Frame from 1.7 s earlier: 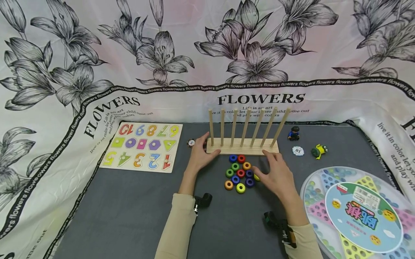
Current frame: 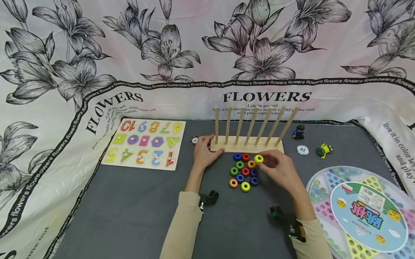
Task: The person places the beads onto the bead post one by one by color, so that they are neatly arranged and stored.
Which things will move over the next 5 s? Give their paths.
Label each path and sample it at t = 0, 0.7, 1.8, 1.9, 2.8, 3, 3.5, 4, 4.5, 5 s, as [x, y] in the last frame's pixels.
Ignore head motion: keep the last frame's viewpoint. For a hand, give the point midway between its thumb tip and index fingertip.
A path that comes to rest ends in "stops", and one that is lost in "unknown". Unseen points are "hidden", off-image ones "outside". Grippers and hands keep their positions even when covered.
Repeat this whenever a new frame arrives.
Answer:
yellow ring bead: [259, 159] [236, 128] [216, 105] [216, 106] [217, 142] stops
yellow ring bead: [245, 186] [245, 186] [245, 186] [245, 186] [245, 186] [245, 186] [245, 186] [246, 186] [244, 186] [241, 176]
right hand: [262, 159] [239, 129] [219, 105] [219, 106] [238, 124] [245, 141] [249, 179] [248, 186] [246, 186] [245, 176]

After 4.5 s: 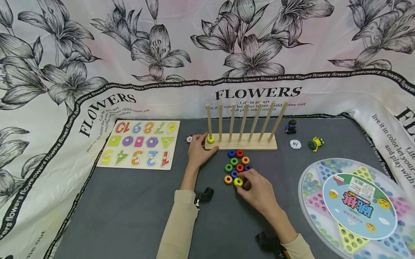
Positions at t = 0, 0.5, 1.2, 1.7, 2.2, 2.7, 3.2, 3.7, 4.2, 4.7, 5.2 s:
yellow ring bead: [238, 182] [236, 173] [222, 146] [213, 116] [210, 102] [210, 136] stops
right hand: [240, 182] [238, 173] [224, 146] [215, 117] [211, 102] [212, 103] [232, 118] [247, 136] [252, 151] [249, 158] [247, 157]

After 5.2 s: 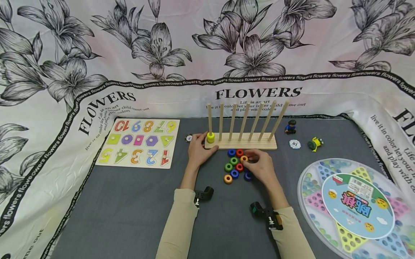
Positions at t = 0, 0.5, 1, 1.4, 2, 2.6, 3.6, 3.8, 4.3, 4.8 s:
orange ring bead: [244, 159] [245, 150] [239, 129] [228, 115] [223, 102] [224, 105] [220, 139] stops
right hand: [247, 156] [247, 147] [241, 128] [230, 114] [225, 100] [225, 100] [239, 133] [239, 142] [238, 161] [232, 175]

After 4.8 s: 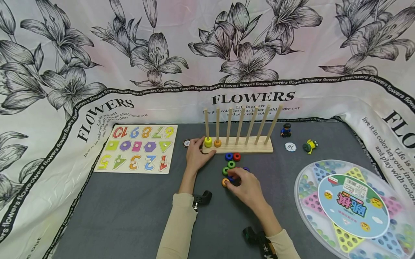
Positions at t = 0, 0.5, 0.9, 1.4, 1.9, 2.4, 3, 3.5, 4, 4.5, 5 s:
orange ring bead: [225, 183] [225, 183] [225, 183] [223, 184] [224, 178] [226, 164] [221, 138] [219, 116] [220, 105] [220, 107] [218, 140]
right hand: [229, 177] [228, 180] [227, 181] [226, 184] [225, 178] [227, 163] [222, 137] [220, 115] [220, 105] [221, 105] [225, 111]

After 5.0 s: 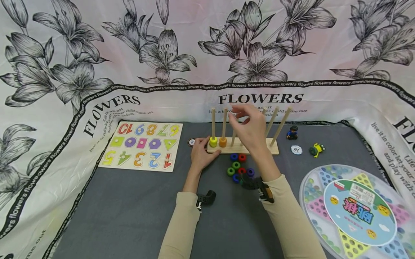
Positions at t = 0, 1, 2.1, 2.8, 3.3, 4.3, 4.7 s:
purple ring bead: [250, 172] [250, 172] [250, 169] [245, 124] [241, 105] [232, 144] [232, 144]
right hand: [234, 111] [252, 152] [254, 166] [249, 124] [245, 106] [252, 119] [252, 147]

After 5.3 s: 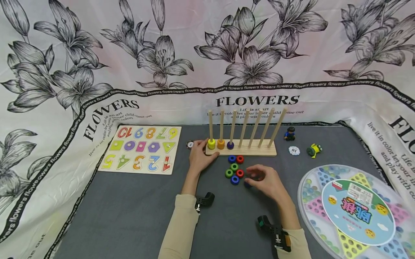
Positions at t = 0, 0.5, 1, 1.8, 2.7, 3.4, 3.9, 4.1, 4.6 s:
purple ring bead: [248, 183] [249, 183] [248, 169] [243, 134] [238, 114] [231, 142] stops
right hand: [249, 175] [252, 182] [251, 169] [247, 135] [242, 115] [240, 111] [243, 141] [240, 157] [236, 165]

